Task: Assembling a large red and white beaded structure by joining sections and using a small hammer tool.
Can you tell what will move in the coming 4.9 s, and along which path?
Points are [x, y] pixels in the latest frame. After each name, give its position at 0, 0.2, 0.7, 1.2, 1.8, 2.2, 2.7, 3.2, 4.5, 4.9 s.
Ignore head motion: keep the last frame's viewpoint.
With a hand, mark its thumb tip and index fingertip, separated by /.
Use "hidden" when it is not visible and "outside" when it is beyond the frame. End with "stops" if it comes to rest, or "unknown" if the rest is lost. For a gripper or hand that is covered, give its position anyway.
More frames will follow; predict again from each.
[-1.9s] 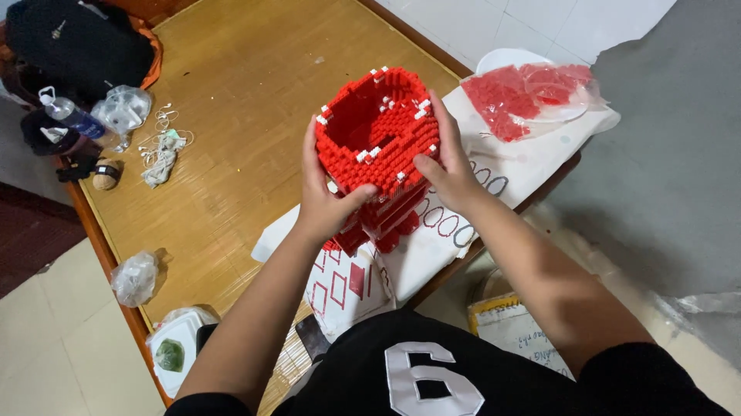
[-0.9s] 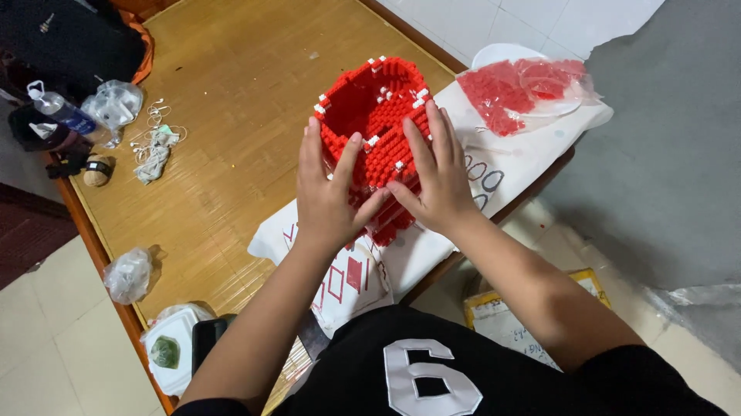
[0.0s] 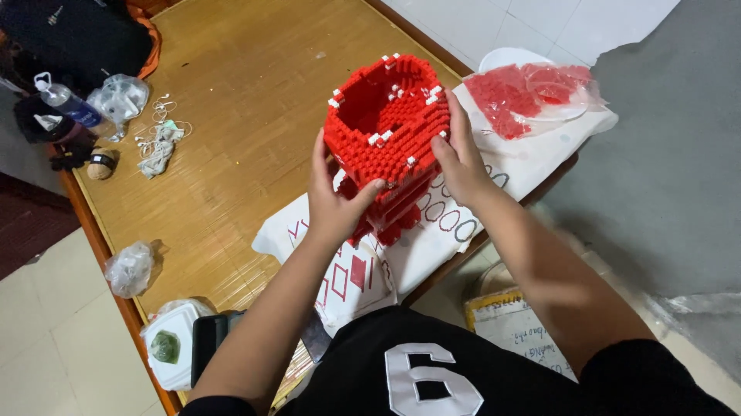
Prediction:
small white hammer: hidden hidden hidden hidden hidden [486, 146] [486, 146] [503, 130] [456, 275] [440, 247]
left hand: [383, 182]/[319, 128] [383, 183]/[322, 130] [348, 194]/[316, 151] [313, 256]/[300, 215] [360, 177]/[330, 113] [372, 147]/[326, 94] [352, 131]/[324, 95] [366, 121]/[336, 94] [438, 124]/[425, 80] [437, 119]/[438, 69]
right hand: [433, 139]/[447, 93] [437, 138]/[448, 94] [460, 167]/[476, 121] [465, 315]/[468, 284] [509, 262]/[509, 247] [513, 179]/[516, 169] [502, 164]/[503, 161] [513, 150]/[518, 150] [468, 309]/[459, 314] [461, 273]/[452, 278]

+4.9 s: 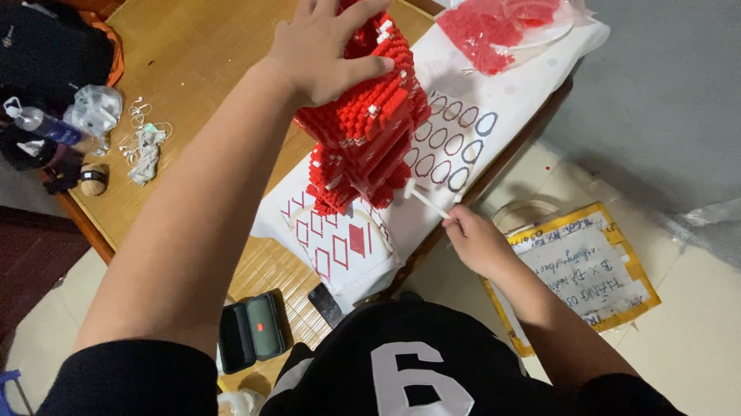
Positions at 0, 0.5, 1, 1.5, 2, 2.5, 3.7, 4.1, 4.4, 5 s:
small white hammer: [425, 201] [396, 175] [408, 188] [413, 177] [414, 163] [422, 168] [449, 115] [486, 180] [483, 231] [473, 126]
left hand: [388, 62]/[382, 4] [384, 65]/[375, 7] [386, 64]/[380, 6] [388, 64]/[383, 1] [388, 65]/[382, 2] [388, 65]/[381, 2] [387, 71]/[382, 1] [274, 85]/[260, 38] [286, 206]/[262, 163] [354, 197]/[305, 152]
right hand: [449, 223]/[442, 230] [418, 195]/[421, 202] [432, 197]/[430, 205] [430, 180]/[434, 187] [431, 179]/[435, 183] [441, 180]/[446, 190] [461, 154]/[450, 158] [494, 212]/[480, 213] [494, 258]/[478, 263] [482, 145]/[466, 151]

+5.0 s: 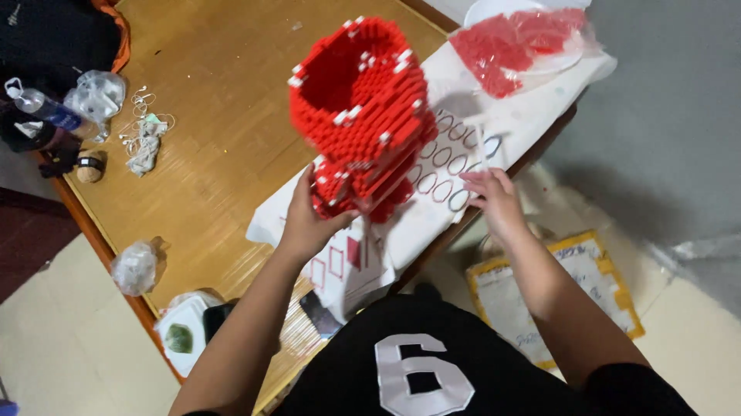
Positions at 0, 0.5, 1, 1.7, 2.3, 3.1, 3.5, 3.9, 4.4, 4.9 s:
small white hammer: [480, 150] [434, 76] [454, 86] [451, 146] [456, 138] [496, 112] [449, 140] [480, 103] [455, 142] [491, 104]
left hand: [359, 213]/[313, 163] [360, 186]/[328, 170] [318, 191]/[297, 160] [424, 64]/[384, 8] stops
right hand: [488, 170]/[472, 174] [446, 101]/[441, 99] [470, 116]/[458, 124] [478, 165]/[475, 170] [484, 159]/[480, 163] [495, 152]/[489, 151] [473, 167]/[475, 176] [495, 152]/[491, 157] [481, 162]/[480, 173] [500, 157]/[488, 168]

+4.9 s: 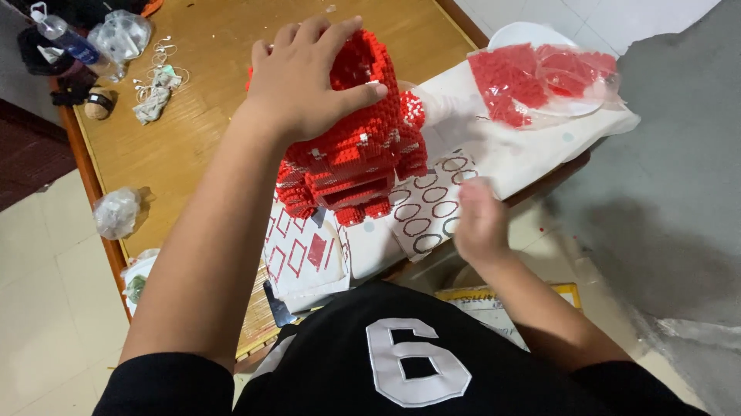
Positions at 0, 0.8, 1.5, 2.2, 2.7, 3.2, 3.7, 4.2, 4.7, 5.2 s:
small white hammer: [469, 141] [477, 142] [421, 164] [441, 155] [425, 163] [417, 171] [453, 135] [480, 113] [492, 167] [492, 167]
left hand: [383, 89]/[358, 23] [382, 87]/[357, 23] [384, 88]/[359, 23] [384, 89]/[359, 25] [383, 87]/[358, 20] [383, 87]/[359, 23] [382, 88]/[357, 23] [372, 73]/[357, 24] stops
right hand: [465, 198]/[452, 205] [467, 197]/[457, 204] [442, 205]/[442, 214] [453, 205]/[443, 208] [446, 199]/[439, 210] [446, 207]/[438, 214] [455, 195]/[444, 197] [483, 161]/[464, 178] [446, 188]/[446, 197] [427, 155]/[418, 159]

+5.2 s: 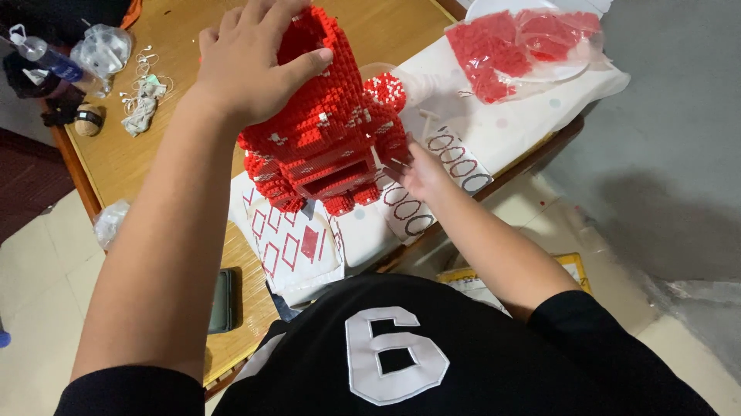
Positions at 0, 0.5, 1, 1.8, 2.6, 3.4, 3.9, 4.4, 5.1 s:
small white hammer: [425, 127] [425, 127] [425, 127] [409, 130] [357, 146] hidden [213, 38] [215, 39] [303, 62]
right hand: [405, 136]/[398, 141] [402, 139]/[401, 135] [403, 138]/[403, 136] [463, 150]/[453, 171] [442, 159]/[435, 175] [415, 125]/[414, 143] [415, 140]/[412, 158] [415, 147]/[417, 164] [423, 149]/[416, 165]

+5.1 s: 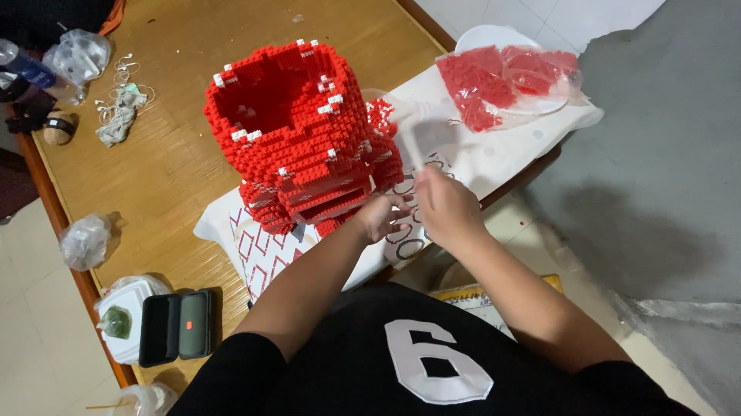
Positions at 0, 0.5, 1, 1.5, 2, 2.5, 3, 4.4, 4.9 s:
small white hammer: [409, 139] [410, 140] [471, 186] [332, 252] [291, 264] [279, 196] [268, 207] [279, 198] [304, 215]
left hand: [408, 212]/[410, 201] [406, 214]/[396, 195] [320, 271]/[327, 265] [269, 239]/[248, 184] [276, 233]/[273, 194] [273, 235]/[272, 197] [273, 236]/[273, 198] [272, 235]/[273, 199] [251, 238]/[259, 192]
right hand: [427, 176]/[418, 190] [422, 183]/[417, 202] [484, 226]/[473, 246] [354, 279]/[362, 297] [304, 300]/[314, 314] [274, 249]/[290, 253] [280, 247]/[294, 249] [292, 242]/[304, 242] [303, 256]/[318, 262]

